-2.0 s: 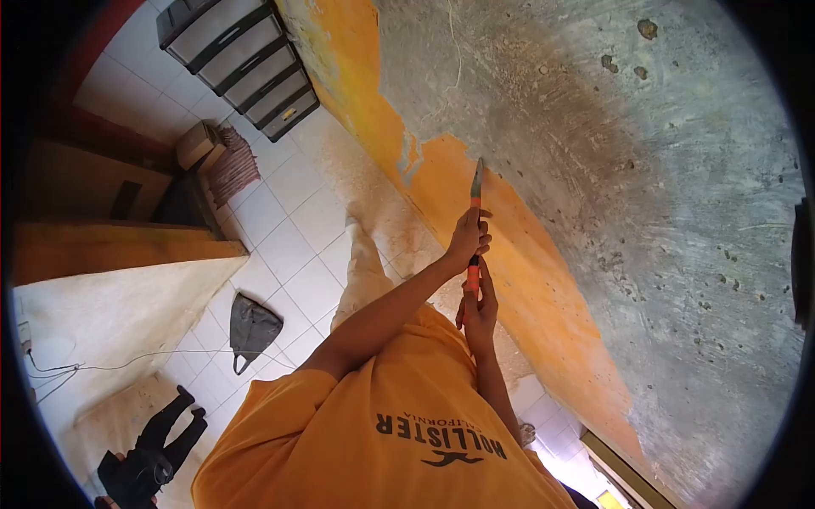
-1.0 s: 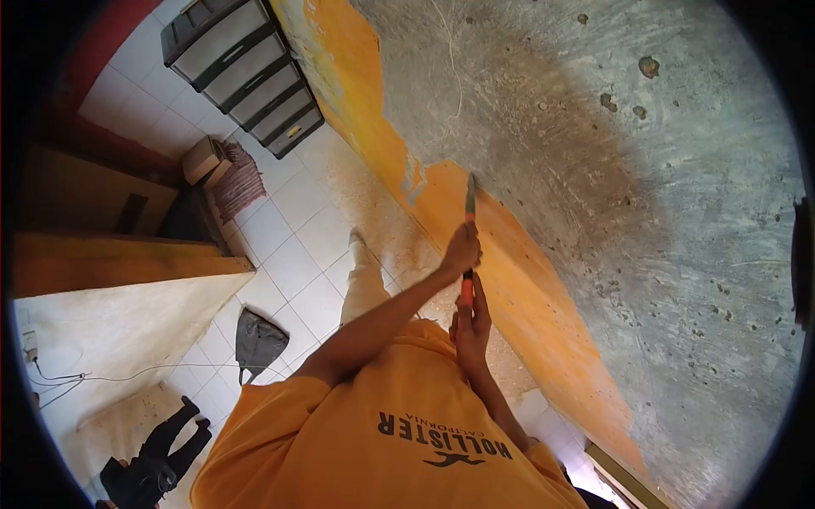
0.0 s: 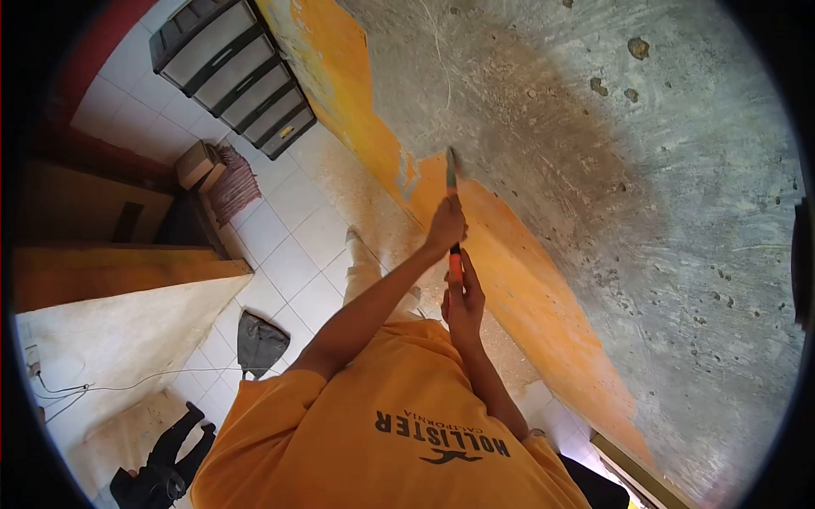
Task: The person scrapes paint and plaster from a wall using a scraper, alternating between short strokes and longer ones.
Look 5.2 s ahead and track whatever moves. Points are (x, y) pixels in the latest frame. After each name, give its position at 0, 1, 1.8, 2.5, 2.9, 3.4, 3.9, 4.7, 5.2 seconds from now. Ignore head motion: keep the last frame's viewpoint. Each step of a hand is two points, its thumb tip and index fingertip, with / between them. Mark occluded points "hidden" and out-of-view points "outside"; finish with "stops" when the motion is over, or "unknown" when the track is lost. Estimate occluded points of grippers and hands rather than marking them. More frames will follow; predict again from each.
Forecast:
orange and black paint scraper: (455, 227) (463, 228) (446, 205) (459, 242) (459, 241) (461, 240) (451, 232) (467, 244) (446, 218)
left hand: (454, 190)/(458, 210) (467, 194)/(470, 210) (439, 164)/(451, 186) (460, 211)/(463, 226) (460, 212)/(463, 227) (464, 207)/(465, 227) (456, 204)/(457, 220) (470, 217)/(472, 239) (448, 186)/(451, 210)
right hand: (454, 278)/(465, 254) (463, 280)/(474, 251) (453, 257)/(460, 227) (461, 290)/(469, 264) (456, 294)/(464, 266) (459, 286)/(468, 259) (449, 278)/(459, 251) (464, 289)/(473, 262) (450, 262)/(457, 236)

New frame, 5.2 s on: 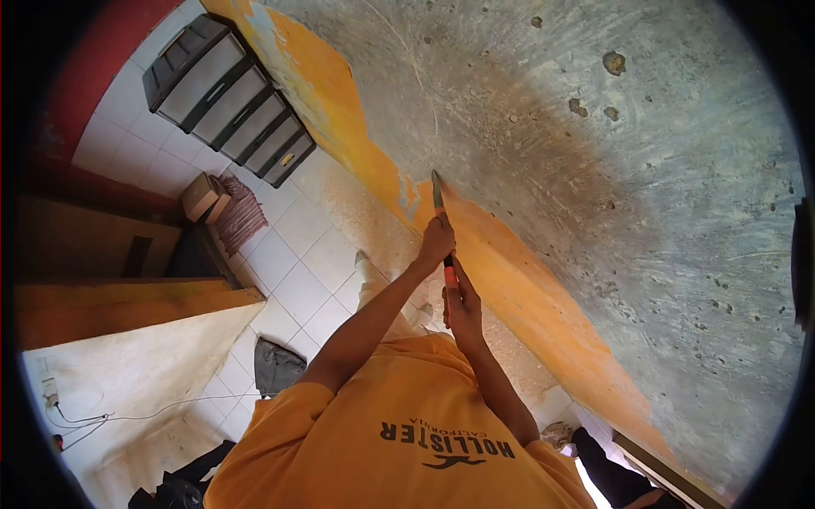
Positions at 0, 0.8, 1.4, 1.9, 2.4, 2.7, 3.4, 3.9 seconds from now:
orange and black paint scraper: (446, 242) (448, 249) (462, 257) (443, 239) (452, 249) (451, 246) (477, 256) (424, 210)
left hand: (446, 208)/(451, 232) (452, 221)/(456, 243) (461, 225)/(466, 247) (446, 212)/(451, 230) (453, 215)/(459, 243) (452, 212)/(457, 240) (477, 216)/(479, 243) (449, 216)/(441, 207)
right hand: (452, 286)/(457, 259) (451, 294)/(457, 267) (458, 304)/(467, 279) (448, 284)/(454, 261) (450, 293)/(454, 274) (453, 295)/(459, 272) (463, 298)/(472, 284) (394, 213)/(394, 241)

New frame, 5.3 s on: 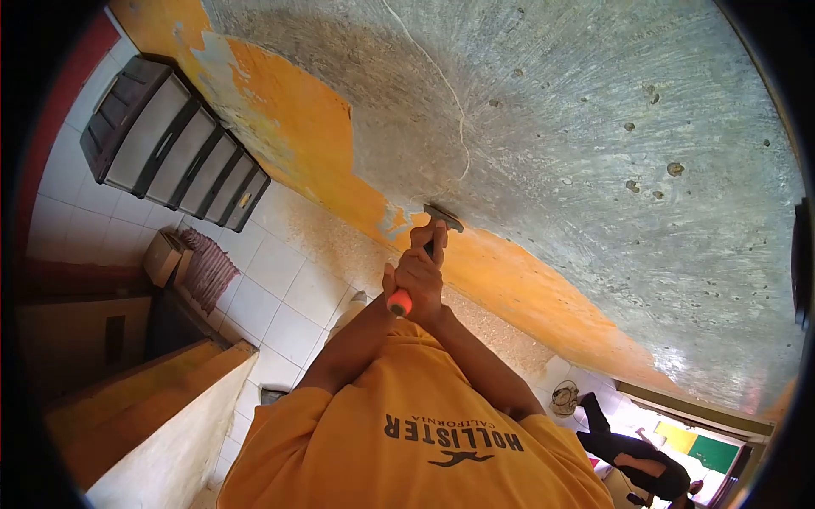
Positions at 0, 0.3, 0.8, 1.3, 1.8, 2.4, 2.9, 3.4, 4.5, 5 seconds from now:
orange and black paint scraper: (427, 251) (427, 249) (453, 262) (468, 276) (482, 278) (484, 285) (511, 299) (502, 293) stops
left hand: (442, 223)/(438, 244) (429, 226)/(435, 252) (470, 229)/(461, 250) (487, 240)/(477, 258) (495, 250)/(485, 259) (498, 268)/(485, 276) (521, 269)/(506, 282) (511, 263)/(499, 274) (507, 268)/(494, 277) (517, 275)/(499, 279)
right hand: (386, 268)/(399, 288) (387, 263)/(398, 282) (416, 285)/(430, 304) (431, 309)/(447, 327) (474, 311)/(473, 327) (479, 323)/(486, 331) (527, 349)/(523, 356) (506, 343)/(508, 347) (485, 345)/(490, 349) (486, 347)/(494, 351)

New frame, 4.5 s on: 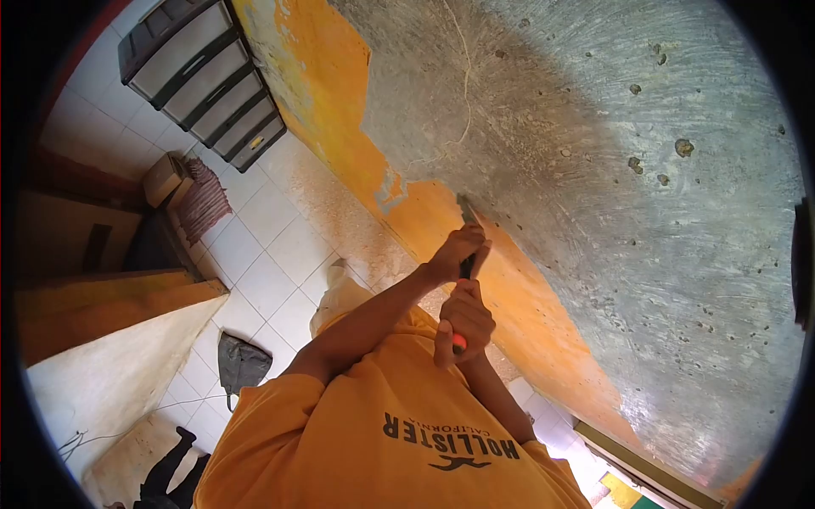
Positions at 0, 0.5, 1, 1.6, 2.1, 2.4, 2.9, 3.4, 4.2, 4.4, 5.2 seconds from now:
orange and black paint scraper: (466, 268) (470, 263) (464, 263) (460, 257) (458, 251) (449, 244) (448, 234) (442, 232) (435, 225) (424, 224) (429, 217)
left hand: (488, 248)/(472, 254) (496, 256)/(476, 256) (486, 241)/(472, 251) (483, 231)/(477, 245) (482, 229)/(471, 243) (474, 220)/(465, 235) (469, 209)/(465, 227) (466, 212)/(460, 228) (465, 205)/(456, 219) (454, 204)/(448, 219) (450, 210)/(432, 219)
right hand: (441, 315)/(446, 322) (441, 314)/(448, 322) (428, 319)/(436, 323) (417, 306)/(431, 313) (414, 299)/(422, 305) (408, 289)/(415, 295) (408, 276)/(419, 286) (397, 274)/(407, 283) (395, 261)/(410, 270) (383, 268)/(396, 271) (406, 249)/(411, 253)

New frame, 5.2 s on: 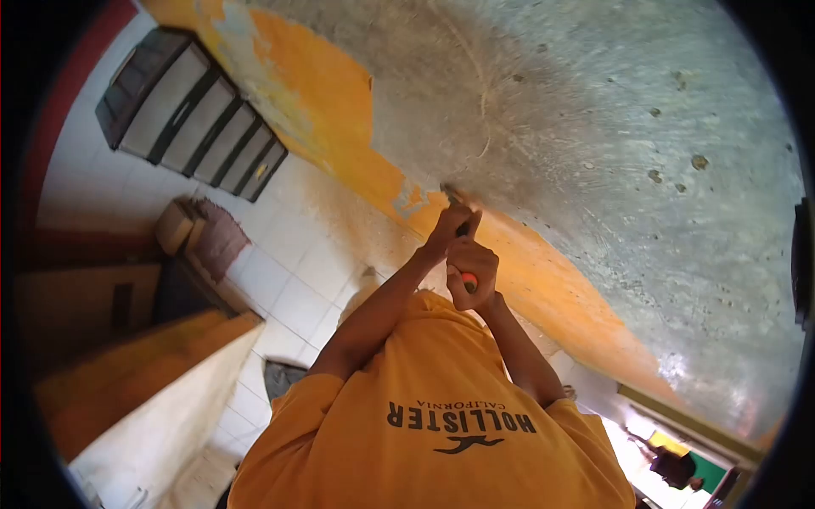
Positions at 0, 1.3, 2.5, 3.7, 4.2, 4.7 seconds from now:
orange and black paint scraper: (462, 233) (487, 265) (502, 273) (474, 249) (510, 277) (508, 273)
left hand: (479, 219)/(463, 231) (479, 229)/(485, 236) (492, 239)/(495, 251) (465, 213)/(470, 230) (494, 241)/(501, 260) (483, 253)/(474, 251)
right hand: (450, 272)/(455, 274) (495, 311)/(499, 284) (515, 313)/(514, 289) (493, 292)/(492, 269) (525, 347)/(531, 313) (516, 281)/(506, 300)

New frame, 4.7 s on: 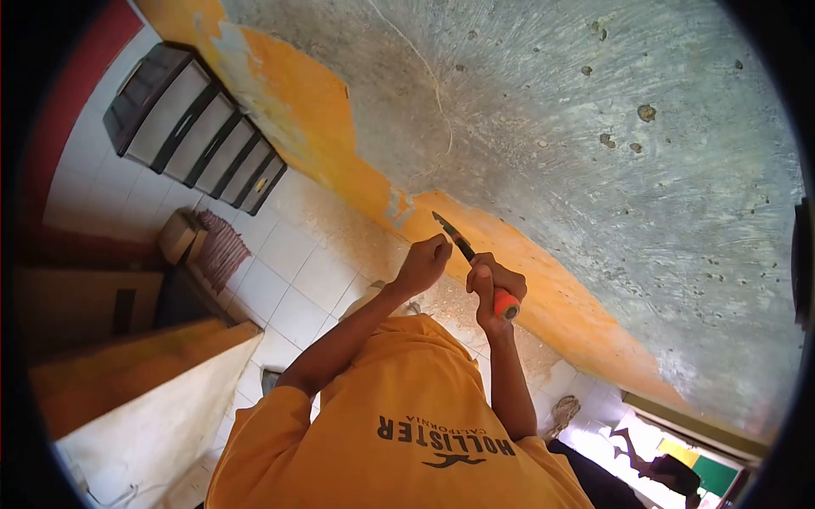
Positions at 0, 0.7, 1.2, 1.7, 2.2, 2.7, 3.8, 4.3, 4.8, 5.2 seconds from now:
orange and black paint scraper: (472, 258) (442, 228) (430, 228) (433, 227) (427, 235) (433, 256) (464, 259) (461, 262) (453, 254) (454, 255)
left hand: (458, 247)/(450, 246) (474, 215)/(458, 225) (460, 211)/(447, 222) (457, 208)/(445, 222) (451, 210)/(444, 224) (445, 255)/(437, 252) (450, 221)/(462, 223) (457, 223)/(469, 229) (451, 217)/(464, 224) (449, 216)/(460, 223)
right hand: (480, 266)/(473, 286) (413, 252)/(423, 267) (398, 267)/(404, 270) (401, 269)/(408, 269) (390, 277)/(397, 277) (446, 311)/(443, 281) (464, 289)/(470, 263) (448, 299)/(464, 273) (441, 291)/(454, 265) (442, 293)/(456, 264)

